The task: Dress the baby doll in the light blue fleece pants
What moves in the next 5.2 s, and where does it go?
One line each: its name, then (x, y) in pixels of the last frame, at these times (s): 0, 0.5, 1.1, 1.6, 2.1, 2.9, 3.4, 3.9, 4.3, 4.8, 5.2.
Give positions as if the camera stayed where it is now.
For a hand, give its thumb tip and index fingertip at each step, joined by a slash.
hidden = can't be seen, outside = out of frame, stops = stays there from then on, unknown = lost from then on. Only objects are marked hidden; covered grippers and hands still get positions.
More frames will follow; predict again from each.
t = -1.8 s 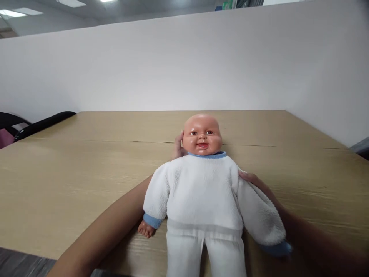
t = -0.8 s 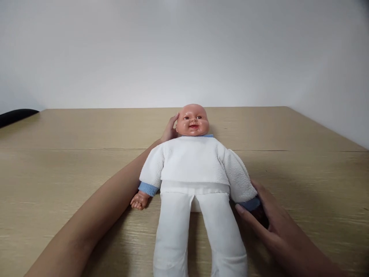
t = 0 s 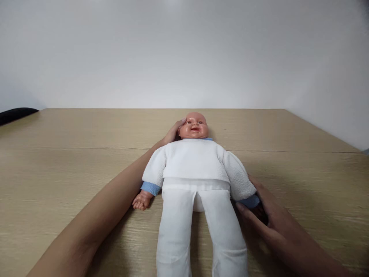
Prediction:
left hand: (187, 118)/(198, 121) (188, 118)/(199, 122) (188, 118)/(199, 121) (178, 120)/(182, 122) (158, 132)/(166, 131) outside outside outside outside outside unknown
right hand: (239, 204)/(236, 177) (238, 204)/(235, 177) (239, 201)/(235, 175) (237, 197)/(236, 173) (235, 195)/(238, 171) outside outside outside outside outside unknown

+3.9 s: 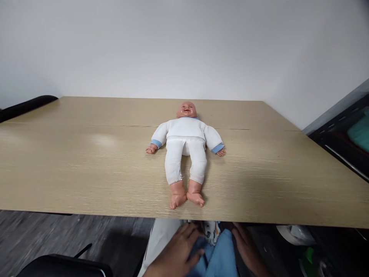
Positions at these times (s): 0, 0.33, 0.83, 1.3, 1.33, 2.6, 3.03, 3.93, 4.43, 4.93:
light blue fleece pants: (213, 254) (210, 252) (211, 259) (210, 255) (211, 256) (193, 153) (194, 151) (191, 154) (191, 173) (190, 166)
left hand: (203, 255)/(206, 238) (199, 247)/(210, 223) (201, 265)/(198, 258) outside/(220, 235) outside/(225, 238) (185, 133)/(189, 130) (179, 144)/(173, 144) (169, 161)/(171, 161) (183, 181)/(187, 171) (184, 158)/(183, 151)
right hand: (232, 226)/(225, 222) (225, 232)/(218, 221) (229, 260)/(223, 250) outside outside (201, 149)/(192, 144) (199, 138)/(191, 134) unknown

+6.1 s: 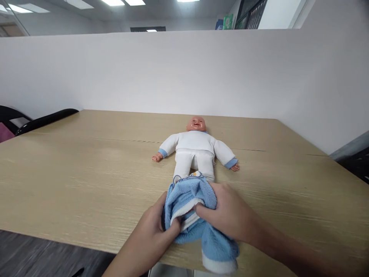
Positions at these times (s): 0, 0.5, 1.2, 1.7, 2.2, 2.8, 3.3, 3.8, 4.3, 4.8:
light blue fleece pants: (196, 214) (191, 218) (191, 206) (198, 197) (203, 202) (208, 204) (206, 197) (208, 197) stops
left hand: (182, 214)/(184, 196) (179, 216)/(177, 212) (172, 198)/(175, 190) (175, 194)/(180, 188) (182, 173)/(180, 165) (222, 182)/(215, 180) (208, 200)/(208, 195) (212, 194)/(216, 193) (206, 199)/(213, 198) (199, 209)/(200, 204)
right hand: (198, 205)/(199, 206) (195, 213)/(191, 206) (197, 204)/(187, 184) (205, 190)/(201, 174) (211, 193)/(214, 188) (222, 193)/(219, 186) (228, 178)/(221, 177) (224, 195)/(215, 192) (223, 191)/(208, 189) (233, 199)/(206, 187)

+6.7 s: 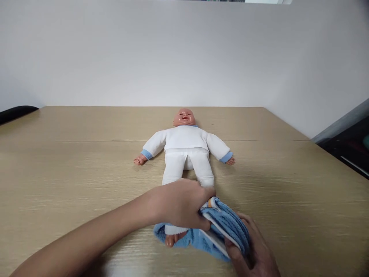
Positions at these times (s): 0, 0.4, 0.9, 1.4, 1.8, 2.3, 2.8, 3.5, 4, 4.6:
light blue fleece pants: (212, 229) (215, 230) (208, 228) (206, 221) (209, 216) (211, 208) (207, 202) (195, 192) (196, 200) (192, 193)
left hand: (209, 226)/(207, 207) (208, 222)/(206, 205) (204, 225)/(207, 196) (209, 217)/(216, 190) (211, 215)/(213, 189) (207, 212)/(212, 183) (209, 220)/(210, 186) (177, 173)/(178, 175) (179, 188)/(174, 180) (169, 170)/(170, 174)

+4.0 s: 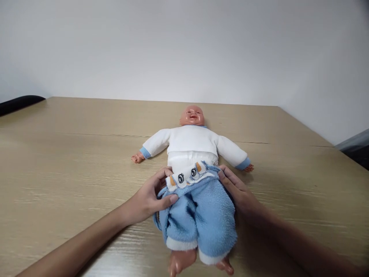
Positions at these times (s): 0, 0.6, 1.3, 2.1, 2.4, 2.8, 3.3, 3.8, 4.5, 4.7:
light blue fleece pants: (198, 209) (194, 200) (192, 204) (195, 202) (196, 187) (200, 188) (198, 187) (196, 188) (192, 185) (192, 183)
left hand: (179, 195)/(174, 184) (170, 172)/(170, 176) (167, 178)/(173, 172) (166, 178)/(168, 177) (167, 164)/(167, 163) (173, 164)/(172, 164) (170, 153)/(176, 150) (169, 167)/(174, 162) (168, 155)/(165, 158) (168, 146)/(170, 148)
right hand: (218, 172)/(213, 177) (219, 168)/(217, 176) (216, 183)/(216, 179) (219, 172)/(220, 172) (220, 152)/(222, 154) (215, 155)/(215, 162) (220, 149)/(213, 151) (222, 161)/(216, 161) (222, 157)/(221, 161) (218, 154)/(217, 155)

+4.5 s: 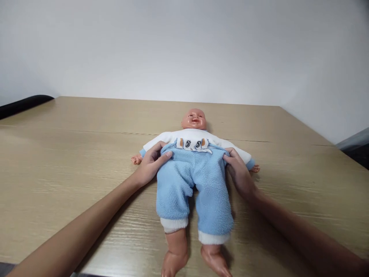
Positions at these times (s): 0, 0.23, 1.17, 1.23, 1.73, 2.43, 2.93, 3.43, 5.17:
left hand: (172, 151)/(169, 154) (172, 143)/(174, 145) (171, 150)/(174, 148) (172, 150)/(175, 149) (171, 154)/(171, 156) (175, 149)/(175, 149) (173, 145)/(173, 146) (171, 144)/(172, 148) (164, 144)/(165, 145)
right hand: (223, 154)/(222, 157) (219, 151)/(218, 152) (222, 151)/(216, 150) (221, 150)/(216, 149) (222, 151)/(217, 149) (222, 150)/(218, 148) (223, 149)/(218, 147) (224, 152)/(223, 153) unknown

